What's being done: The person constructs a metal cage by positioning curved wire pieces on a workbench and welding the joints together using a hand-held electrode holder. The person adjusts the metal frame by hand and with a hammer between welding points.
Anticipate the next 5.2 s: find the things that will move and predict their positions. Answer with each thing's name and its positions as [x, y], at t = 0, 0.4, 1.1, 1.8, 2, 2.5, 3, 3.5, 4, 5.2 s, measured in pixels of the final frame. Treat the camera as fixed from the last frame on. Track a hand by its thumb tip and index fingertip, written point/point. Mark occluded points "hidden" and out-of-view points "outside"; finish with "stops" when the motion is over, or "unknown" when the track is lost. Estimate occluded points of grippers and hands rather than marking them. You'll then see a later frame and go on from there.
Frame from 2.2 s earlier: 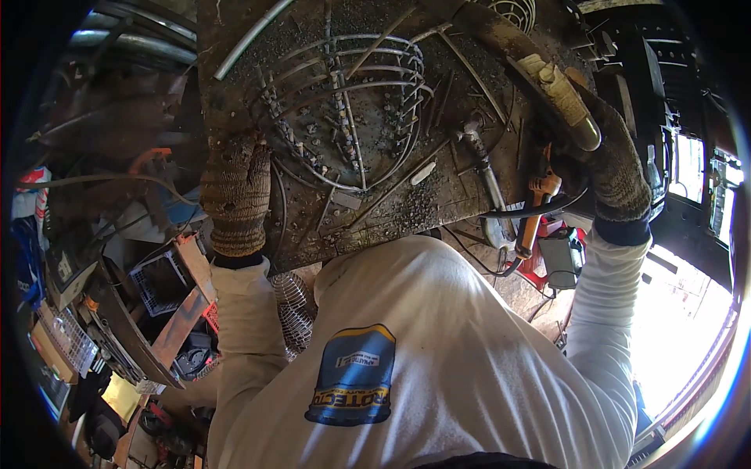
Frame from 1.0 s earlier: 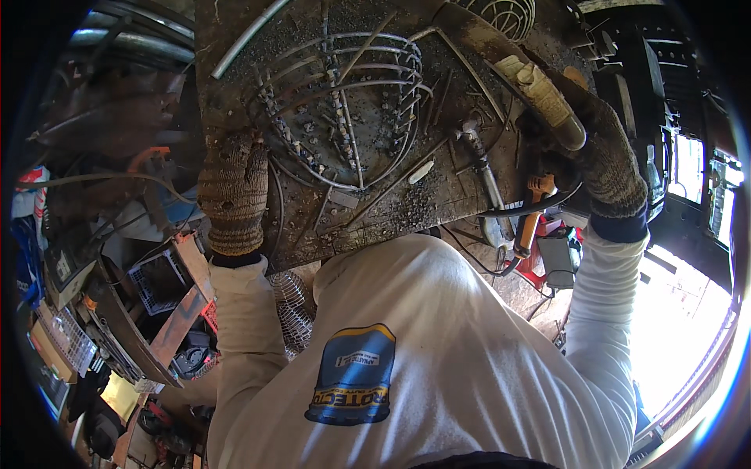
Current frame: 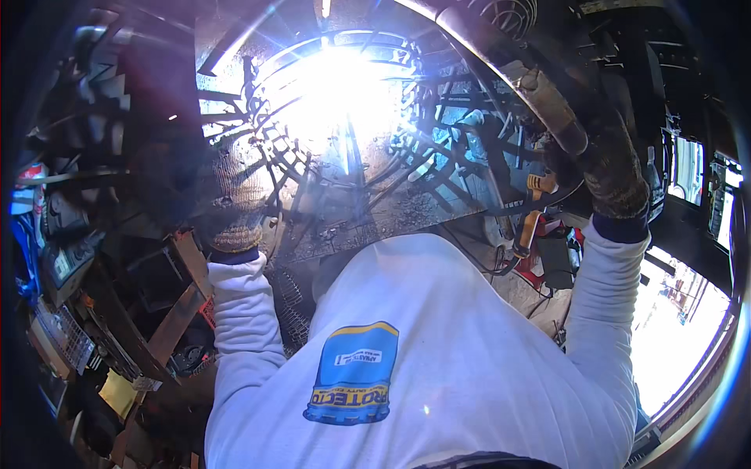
welding electrode holder: [528, 81] [527, 82] [534, 72] [529, 75] [528, 78] [537, 75] [532, 71] [520, 71] [518, 78] [642, 239]
left hand: [252, 152]/[240, 133] [249, 148]/[239, 130] [255, 139]/[248, 123] [254, 153]/[241, 137] [250, 151]/[237, 133] [252, 145]/[240, 124] [257, 138]/[246, 116] [254, 139]/[248, 121] [244, 152]/[234, 131] [247, 135]/[238, 104]
right hand: [555, 134]/[568, 99] [564, 143]/[570, 120] [555, 121]/[544, 80] [559, 132]/[568, 96] [562, 136]/[569, 107] [566, 134]/[574, 105] [550, 125]/[542, 76] [538, 121]/[529, 70] [553, 140]/[550, 113] [621, 265]/[612, 230]

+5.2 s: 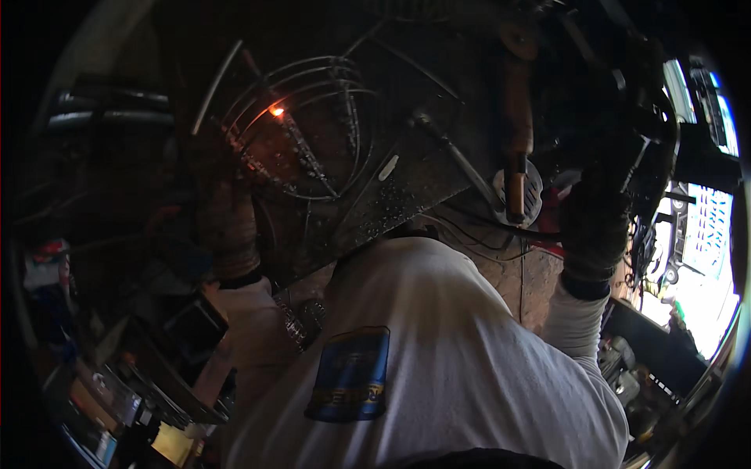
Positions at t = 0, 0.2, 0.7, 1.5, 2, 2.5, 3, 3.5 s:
welding electrode holder: [628, 158] [672, 242] [624, 259] [526, 202] [525, 201] [525, 201] hidden hidden
left hand: [233, 184]/[218, 160] [226, 190]/[209, 177] [186, 183]/[167, 179] [181, 199]/[166, 188] [209, 192]/[193, 187] [233, 184]/[220, 175] [246, 184]/[230, 177] [239, 188]/[225, 187]
right hand: [619, 196]/[598, 163] [644, 263]/[639, 236] [599, 274]/[591, 256] [508, 195]/[508, 199] [497, 220]/[499, 219] [587, 212]/[597, 185] [388, 94]/[387, 75] [388, 92]/[387, 75]

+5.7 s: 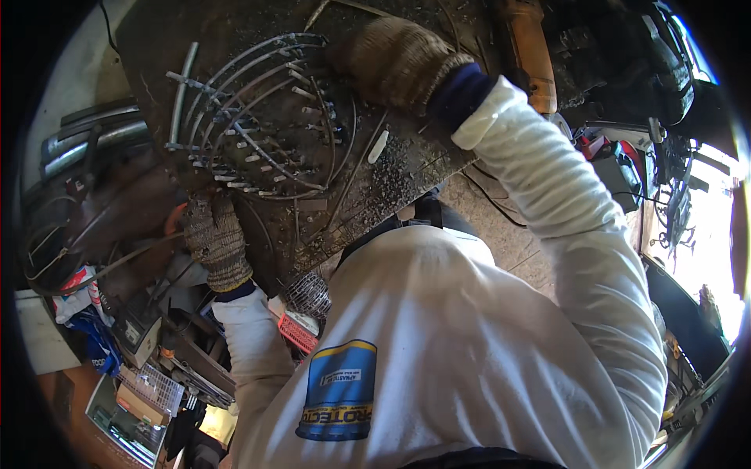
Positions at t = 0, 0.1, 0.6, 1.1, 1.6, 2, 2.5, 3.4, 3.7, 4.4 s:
metal-handled hammer: [450, 119] [450, 119] [450, 119] [450, 119] [439, 104] [411, 49] outside outside [443, 77] hidden
right hand: [346, 73]/[331, 56] [343, 77]/[334, 64] [363, 80]/[367, 74] [468, 58]/[461, 31] [453, 114]/[448, 95] [423, 77]/[415, 33] [410, 26]/outside [425, 22]/outside [436, 100]/[437, 65] [340, 74]/[326, 58]

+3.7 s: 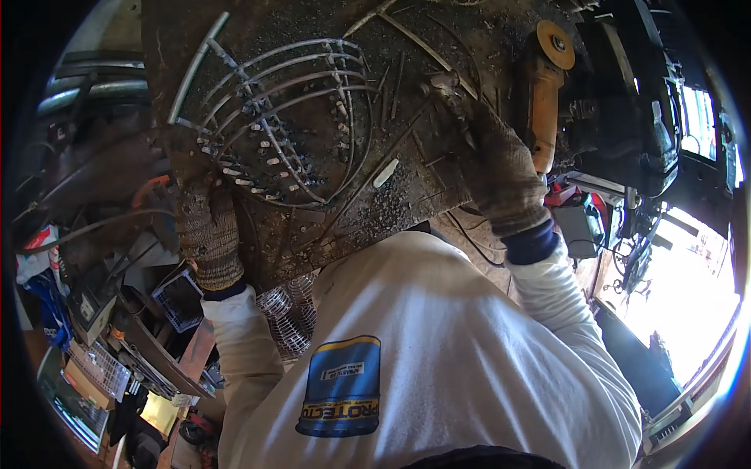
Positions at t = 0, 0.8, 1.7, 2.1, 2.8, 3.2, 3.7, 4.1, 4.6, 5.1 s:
metal-handled hammer: [464, 123] hidden hidden hidden [476, 142] [469, 141] [483, 85] [481, 103] stops
long straight metal rod: [373, 171] [373, 171] [373, 171] [373, 171] [373, 171] [373, 171] [373, 171] [373, 171] [411, 195] [465, 193]
left hand: [219, 185]/[210, 171] [210, 188]/[199, 177] [209, 187]/[192, 179] [196, 191]/[189, 176] [205, 186]/[196, 174] [209, 182]/[203, 171] [303, 242]/[283, 218] [318, 223]/[295, 215] [367, 281]/[351, 257] [387, 280]/[379, 260]
right hand: [450, 141]/[458, 108] [364, 92]/[354, 71] [361, 101]/[355, 75] [367, 96]/[362, 65] [462, 170]/[477, 139] [459, 169]/[476, 150] [465, 87]/[484, 78] [462, 129]/[477, 110] [448, 226]/[432, 180] [436, 191]/[406, 191]

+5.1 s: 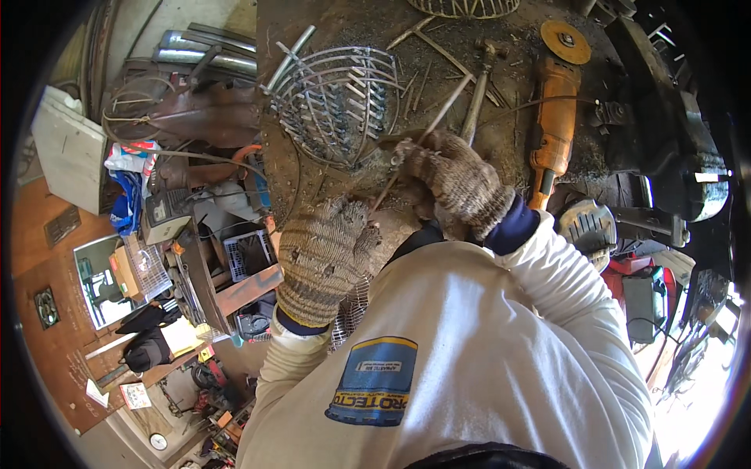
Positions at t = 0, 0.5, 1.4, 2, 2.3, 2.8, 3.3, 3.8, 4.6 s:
long straight metal rod: [417, 147] [313, 131] [324, 122] [348, 110] [342, 111] [341, 91] [352, 93] [314, 108] [355, 94]
left hand: [368, 230]/[361, 207] [308, 222]/[300, 194] [294, 176]/[294, 148] [317, 174]/[303, 150] [316, 184]/[308, 154] [307, 186]/[304, 160] [300, 180]/[300, 149] [349, 183]/[343, 157] [374, 180]/[362, 151]
right hand: [403, 149]/[388, 152] [526, 211]/[567, 180] [538, 229]/[577, 194] [574, 215]/[609, 186] [442, 117]/[438, 98] [405, 104]/[389, 88] [437, 66]/[434, 54] [418, 94]/[413, 69] [444, 102]/[442, 78]

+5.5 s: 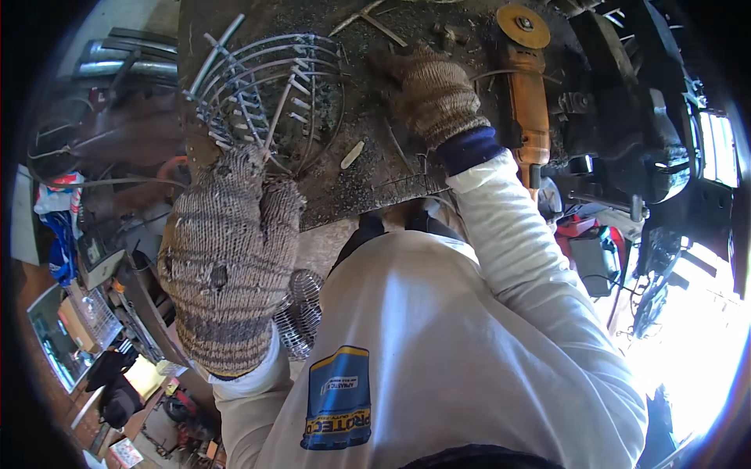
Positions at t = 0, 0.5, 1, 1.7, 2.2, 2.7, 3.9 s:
long straight metal rod: [277, 120] [284, 109] [284, 108] stops
left hand: [278, 195]/[270, 153] [265, 193]/[250, 152] unknown
right hand: [379, 84]/[378, 58] [349, 88]/[342, 76] [347, 91]/[343, 83] [346, 96]/[345, 89] [349, 95]/[337, 81] [343, 90]/[335, 72] [349, 92]/[340, 71]

